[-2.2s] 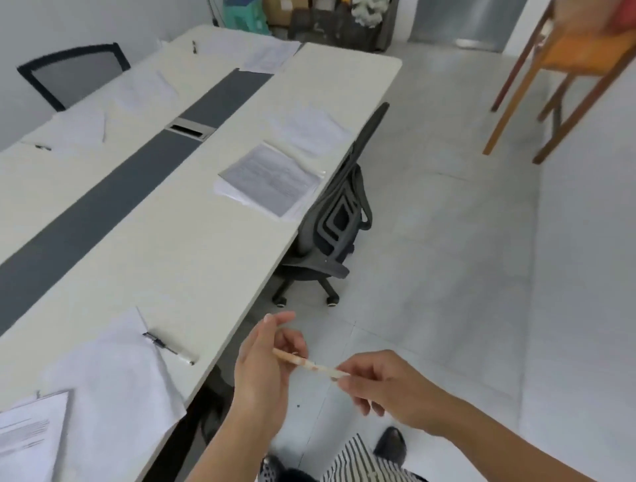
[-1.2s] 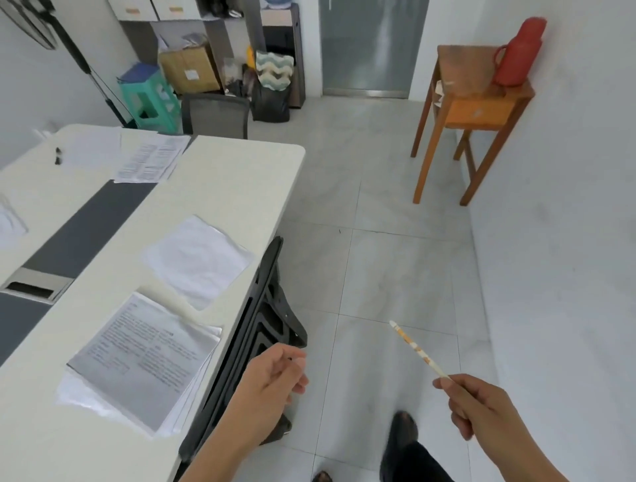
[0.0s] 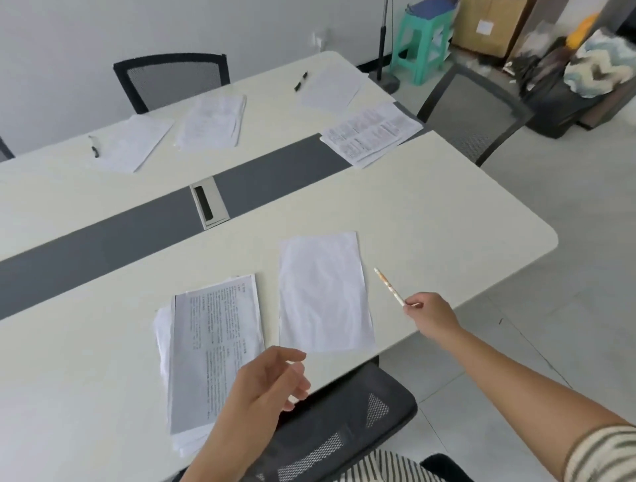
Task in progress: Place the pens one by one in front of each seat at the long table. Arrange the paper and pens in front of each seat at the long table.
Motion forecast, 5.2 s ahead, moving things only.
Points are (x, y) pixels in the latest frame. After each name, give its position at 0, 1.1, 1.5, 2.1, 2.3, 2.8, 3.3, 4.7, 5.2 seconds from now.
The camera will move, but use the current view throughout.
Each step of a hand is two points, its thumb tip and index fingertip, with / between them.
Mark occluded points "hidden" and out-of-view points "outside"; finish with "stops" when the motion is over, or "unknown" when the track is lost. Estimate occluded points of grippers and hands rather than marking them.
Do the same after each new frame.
paper stack with two-column text: (371, 133) (371, 133) (371, 133) (371, 133) (371, 133) (371, 133) (371, 133) (373, 147) (378, 141)
left hand: (299, 368)/(307, 362) (549, 333)/(543, 336) outside outside outside outside (580, 134)/(570, 141) (396, 151)/(375, 150) (393, 146)/(375, 153)
right hand: (406, 306)/(403, 307) outside outside outside outside outside (614, 109)/(614, 118) (387, 120)/(372, 110) (390, 122)/(385, 113)

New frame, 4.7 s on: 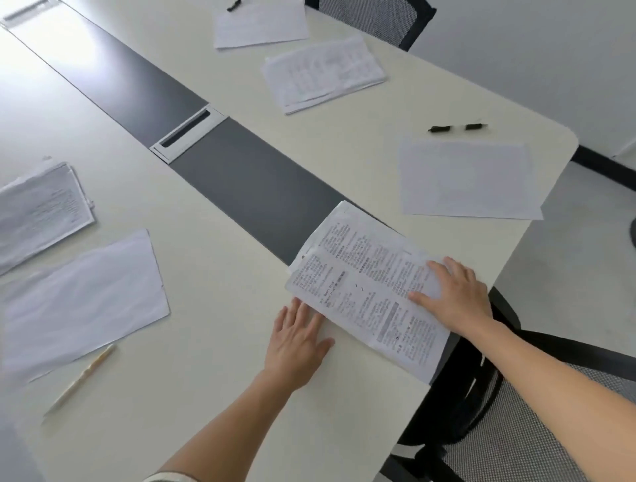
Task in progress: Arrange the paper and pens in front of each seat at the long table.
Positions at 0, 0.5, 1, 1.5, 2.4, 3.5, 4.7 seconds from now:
paper stack with two-column text: (370, 288) (381, 291) (381, 289) (391, 299) (363, 299) (349, 301) (352, 300)
left hand: (331, 332)/(324, 294) (330, 322)/(319, 296) (342, 320)/(312, 290) (340, 327)/(342, 298) (356, 357)/(349, 349) (381, 392)/(350, 362) outside
right hand: (409, 293)/(431, 259) (409, 300)/(431, 283) (414, 322)/(407, 307) (424, 326)/(424, 292) (430, 290)/(436, 299) (409, 318)/(398, 277) outside

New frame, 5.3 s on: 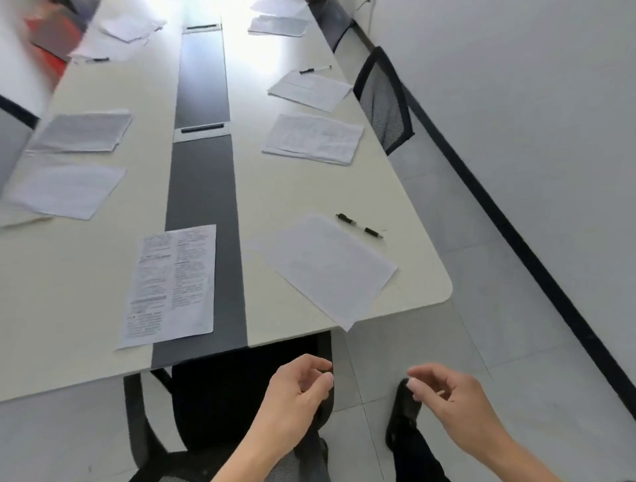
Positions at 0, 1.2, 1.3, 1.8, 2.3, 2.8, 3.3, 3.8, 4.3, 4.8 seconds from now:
blank white sheet: (326, 268) (269, 256) (268, 256) (263, 263) stops
black click pen: (359, 226) (359, 226) (359, 226) (333, 231) (304, 238) (251, 267) (258, 274) (260, 267) stops
left hand: (330, 373)/(336, 366) (261, 295)/(249, 285) (264, 299)/(250, 286) (267, 307)/(245, 291) (267, 306)/(247, 292) (265, 308)/(246, 293) (265, 307)/(246, 294) (227, 313)/(196, 309) (221, 315)/(195, 314) (333, 241)/(335, 235)
right hand: (409, 387)/(405, 382) (306, 270)/(286, 257) (306, 273)/(282, 257) (324, 224)/(321, 213) (299, 237)/(302, 234) (268, 254)/(268, 253) (259, 267)/(250, 265) (287, 277)/(276, 243) (284, 270)/(276, 242) (410, 201)/(406, 191)

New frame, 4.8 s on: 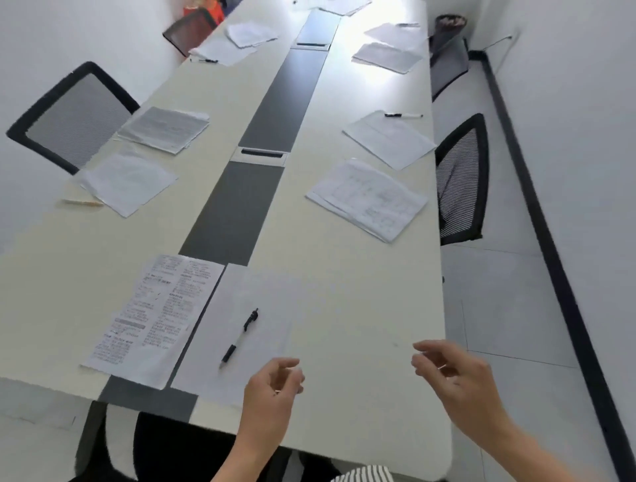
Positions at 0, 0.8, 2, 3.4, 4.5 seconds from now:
paper stack with faint print: (367, 199) (367, 199) (367, 199) (375, 189) (368, 190)
left hand: (299, 373)/(303, 366) (588, 343)/(597, 339) (509, 140)/(507, 133) (394, 206)/(377, 213) (381, 205)/(365, 215)
right hand: (414, 363)/(410, 356) outside (527, 102)/(527, 94) (372, 169)/(372, 167) (373, 174)/(372, 176)

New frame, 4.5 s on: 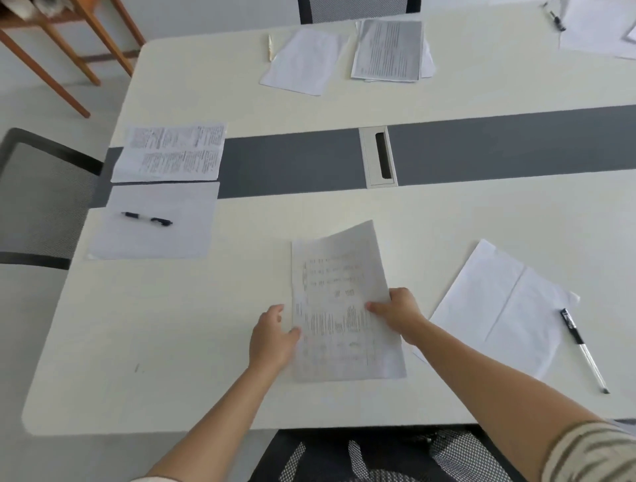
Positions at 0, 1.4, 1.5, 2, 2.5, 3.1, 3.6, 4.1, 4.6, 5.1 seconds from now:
paper stack with faint print: (344, 306) (332, 302) (332, 302) (332, 302) (332, 302) (332, 302) (332, 302) (332, 302) hidden hidden
blank sheet with a crease: (500, 311) (447, 308) (440, 304) (431, 303) (435, 297) stops
clear pen with black cap: (584, 350) (584, 350) (584, 350) (584, 350) (569, 346) (440, 312) (437, 305) stops
left hand: (297, 326)/(284, 307) (340, 367)/(347, 329) (340, 367)/(347, 330) (338, 367)/(346, 330) (338, 367)/(346, 331) (337, 368)/(345, 330) (377, 381)/(380, 370) outside outside outside
right hand: (367, 307)/(370, 308) (437, 351)/(460, 307) (437, 349)/(455, 302) (437, 350)/(446, 300) (571, 357)/(570, 350) (441, 321)/(445, 310) (531, 444)/(534, 438) outside outside unknown

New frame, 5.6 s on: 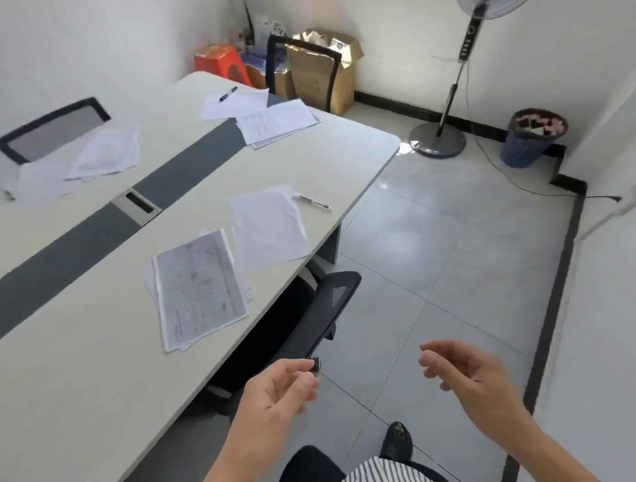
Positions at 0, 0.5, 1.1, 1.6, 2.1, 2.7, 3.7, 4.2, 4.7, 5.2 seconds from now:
paper stack with grey diagram: (199, 288) (199, 288) (199, 288) (194, 304) (142, 277) (166, 277) (187, 304) stops
blank white sheet: (267, 227) (267, 227) (253, 222) (237, 210) (237, 210) (237, 210) (237, 210) (233, 237) (241, 248) (253, 253)
left hand: (311, 377)/(316, 370) (194, 331)/(200, 322) (192, 331)/(186, 316) (202, 351)/(187, 333) (131, 311)/(94, 312) (132, 300)/(121, 290) (192, 340)/(181, 324) (193, 345)/(180, 325) stops
right hand: (424, 360)/(421, 357) (262, 280)/(260, 277) (246, 278)/(239, 260) (198, 268)/(218, 261) (156, 259)/(153, 257) (182, 255)/(182, 254) (219, 262)/(226, 255) (261, 275)/(247, 255) (256, 267)/(250, 246) (307, 211)/(310, 212)

